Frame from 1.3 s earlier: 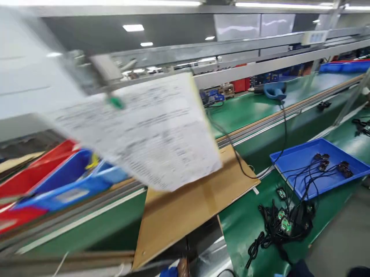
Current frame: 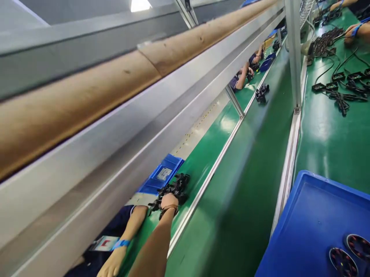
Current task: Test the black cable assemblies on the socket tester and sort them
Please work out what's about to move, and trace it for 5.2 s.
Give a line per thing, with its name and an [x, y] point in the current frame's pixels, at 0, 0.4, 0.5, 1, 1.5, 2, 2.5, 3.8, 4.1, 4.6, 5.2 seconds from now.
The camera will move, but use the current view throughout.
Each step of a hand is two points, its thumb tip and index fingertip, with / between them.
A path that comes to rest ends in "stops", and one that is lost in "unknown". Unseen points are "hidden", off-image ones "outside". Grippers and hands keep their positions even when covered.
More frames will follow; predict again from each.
black fan housing with nozzle: [172, 193] outside outside hidden hidden hidden hidden hidden hidden hidden hidden

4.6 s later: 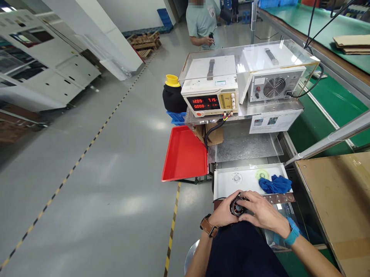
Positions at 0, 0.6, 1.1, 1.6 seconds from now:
black cable assembly with round metal head: [238, 207] [247, 179] [245, 175] [251, 166]
black fan housing with nozzle: [235, 208] [246, 181] [245, 176] [252, 160]
left hand: [243, 221]/[245, 191] [225, 191]/[222, 184] [236, 195]/[235, 186] [246, 182]/[248, 186]
right hand: [239, 219]/[236, 206] [245, 184]/[246, 181] [251, 167]/[249, 166] [252, 159]/[257, 156]

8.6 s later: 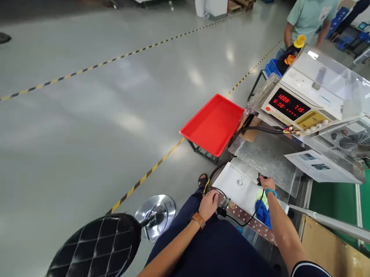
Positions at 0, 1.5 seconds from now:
left hand: [217, 195]/[220, 196] [214, 220]/[215, 225]

